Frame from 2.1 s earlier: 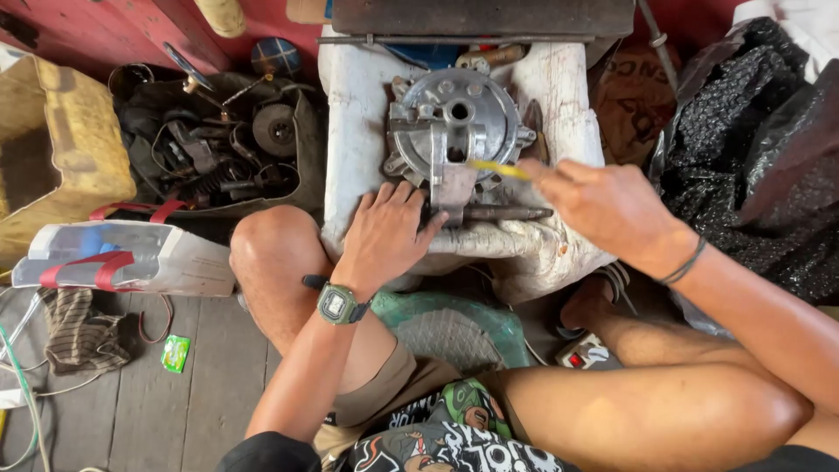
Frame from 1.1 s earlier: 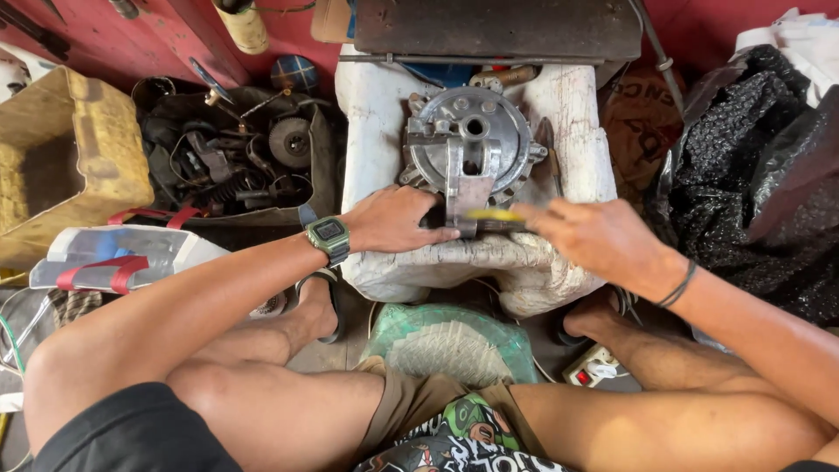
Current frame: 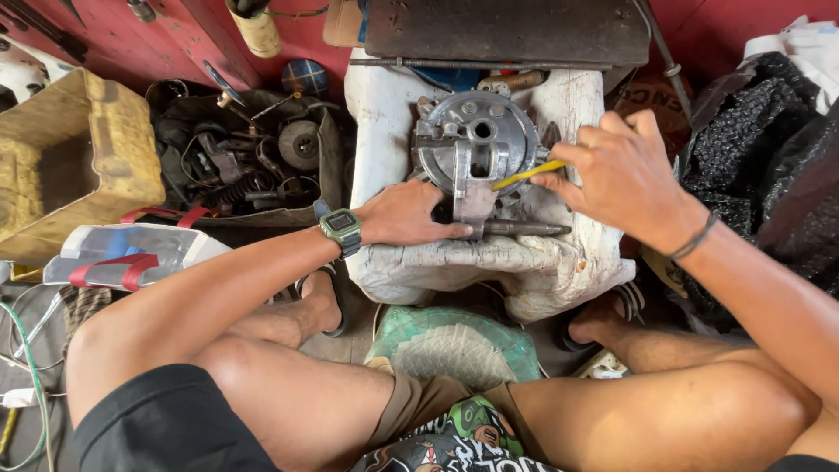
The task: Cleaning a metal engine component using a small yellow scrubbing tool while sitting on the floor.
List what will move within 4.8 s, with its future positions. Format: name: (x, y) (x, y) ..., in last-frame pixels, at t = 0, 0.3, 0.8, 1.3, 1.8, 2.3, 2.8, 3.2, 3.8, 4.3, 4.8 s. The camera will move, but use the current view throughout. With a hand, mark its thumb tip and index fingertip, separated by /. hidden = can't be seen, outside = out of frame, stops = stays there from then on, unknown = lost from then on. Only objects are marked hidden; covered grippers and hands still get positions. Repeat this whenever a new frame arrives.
small yellow scrubbing tool: (548, 167) (557, 146) (563, 159) (527, 170) (532, 168) (548, 146) (527, 175) (555, 144) (559, 134) (546, 154) (555, 135)
left hand: (476, 226)/(427, 222) (467, 231)/(445, 207) (465, 230)/(417, 218) (469, 232)/(420, 224) (466, 231)/(417, 219) (464, 226)/(413, 213) stops
right hand: (535, 177)/(560, 162) (529, 163)/(571, 134) (526, 188)/(572, 154) (496, 193)/(525, 172) (503, 187)/(534, 169) (507, 164)/(540, 146) (490, 211)/(516, 185) (512, 175)/(538, 152) (507, 170)/(537, 147) (494, 193)/(529, 167) (495, 174)/(542, 152)

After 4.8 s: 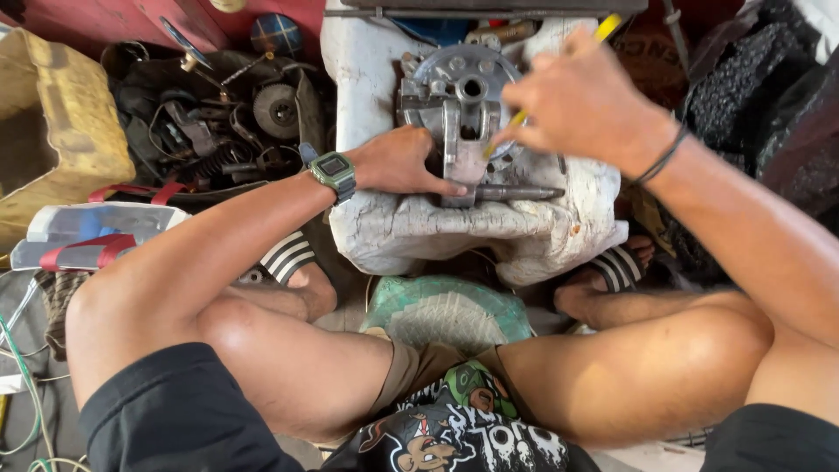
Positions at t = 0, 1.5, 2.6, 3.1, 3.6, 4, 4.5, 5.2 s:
small yellow scrubbing tool: (549, 88) (537, 92) (519, 115) (538, 117) (542, 121) (543, 112) (539, 110) (555, 88)
left hand: (459, 194)/(403, 179) (456, 197)/(404, 183) (430, 190)/(404, 183) outside outside (433, 29)/(431, 2) (451, 198)/(470, 96) (454, 193)/(469, 103)
right hand: (489, 133)/(536, 108) (489, 148)/(519, 109) (477, 159)/(496, 128) (482, 165)/(511, 137) (490, 154)/(513, 135) (486, 148)/(519, 126) (486, 143)/(499, 121) (492, 122)/(524, 110)

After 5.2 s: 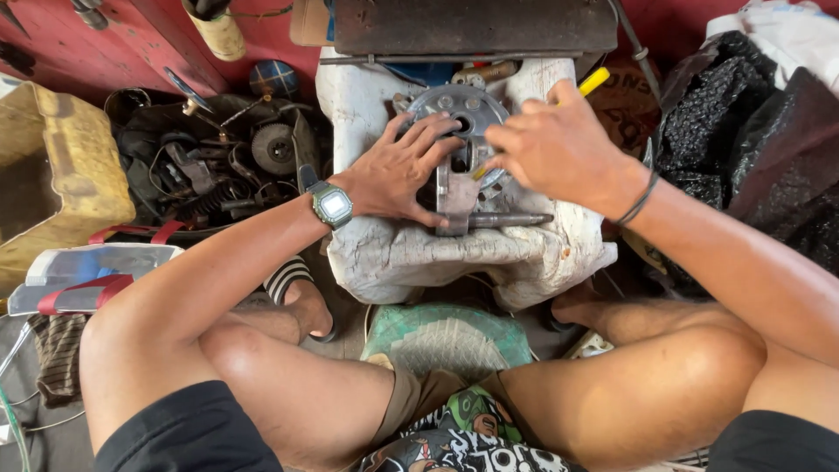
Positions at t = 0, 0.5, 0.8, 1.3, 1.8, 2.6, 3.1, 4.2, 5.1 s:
small yellow scrubbing tool: (539, 126) (540, 153) (531, 183) (526, 203) (525, 207) (523, 207) (533, 186) (532, 180) (521, 205)
right hand: (481, 158)/(511, 146) (487, 174)/(498, 160) (484, 195)/(487, 188) (481, 211)/(479, 196) (479, 214)/(477, 199) (482, 212)/(480, 194) (488, 187)/(486, 174) (487, 181)/(489, 171) (476, 209)/(478, 200)

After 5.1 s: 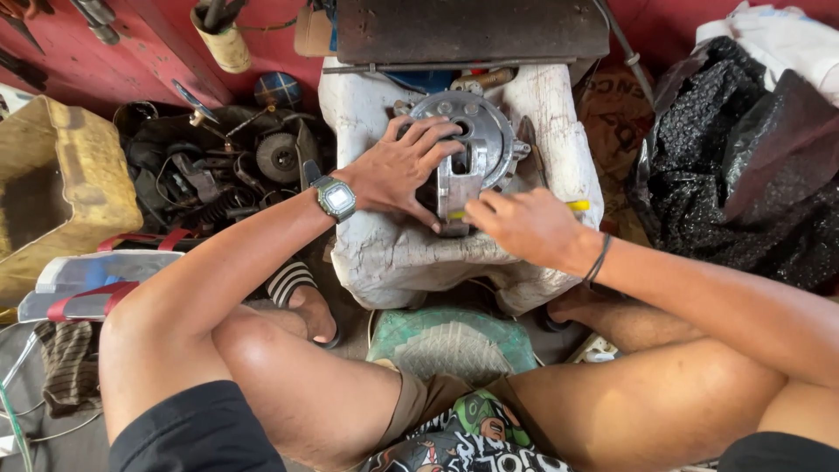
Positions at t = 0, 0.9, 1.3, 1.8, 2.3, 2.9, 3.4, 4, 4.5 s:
small yellow scrubbing tool: (519, 210) (521, 205) (533, 188) (528, 199) (515, 219) (514, 212) (512, 219) (513, 217) (519, 201)
left hand: (442, 231)/(461, 145) (407, 4)/outside (414, 48)/(422, 13) (439, 223)/(460, 157) (444, 249)/(459, 156) stops
right hand: (475, 215)/(477, 206) (490, 211)/(490, 204) (486, 192)/(497, 187) (486, 204)/(482, 195) (473, 226)/(474, 218) (470, 218)/(473, 208) (470, 227)/(471, 215) (474, 223)/(473, 212) (472, 213)/(479, 195)

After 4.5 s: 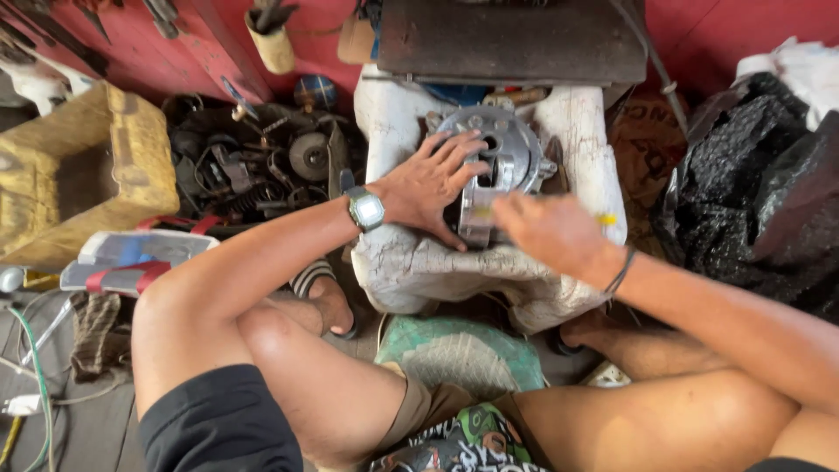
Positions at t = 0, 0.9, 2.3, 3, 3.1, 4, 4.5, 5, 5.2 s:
small yellow scrubbing tool: (544, 216) (534, 233) (548, 205) (538, 231) (550, 202) (544, 219) (545, 214) (549, 206) (547, 204)
right hand: (496, 223)/(504, 206) (494, 235)/(500, 226) (505, 208)/(511, 195) (497, 235)/(501, 224) (509, 205)/(512, 194) (497, 224)/(506, 210) (502, 219)/(507, 206) (507, 206)/(511, 193) (503, 209)/(509, 195)

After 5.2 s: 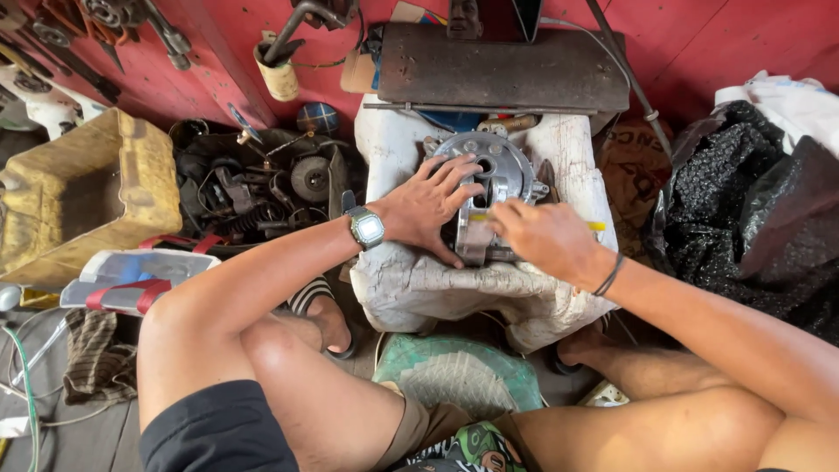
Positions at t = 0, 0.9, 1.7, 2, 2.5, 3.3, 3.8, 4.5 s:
small yellow scrubbing tool: (537, 222) (535, 229) (527, 236) (530, 241) (527, 228) (518, 241) (520, 246) (530, 220)
right hand: (495, 227)/(500, 214) (489, 231)/(505, 222) (488, 249)/(490, 233) (487, 243)/(493, 234) (486, 234)/(493, 222) (474, 245)/(487, 235) (477, 258)/(486, 247) (488, 226)/(497, 217)

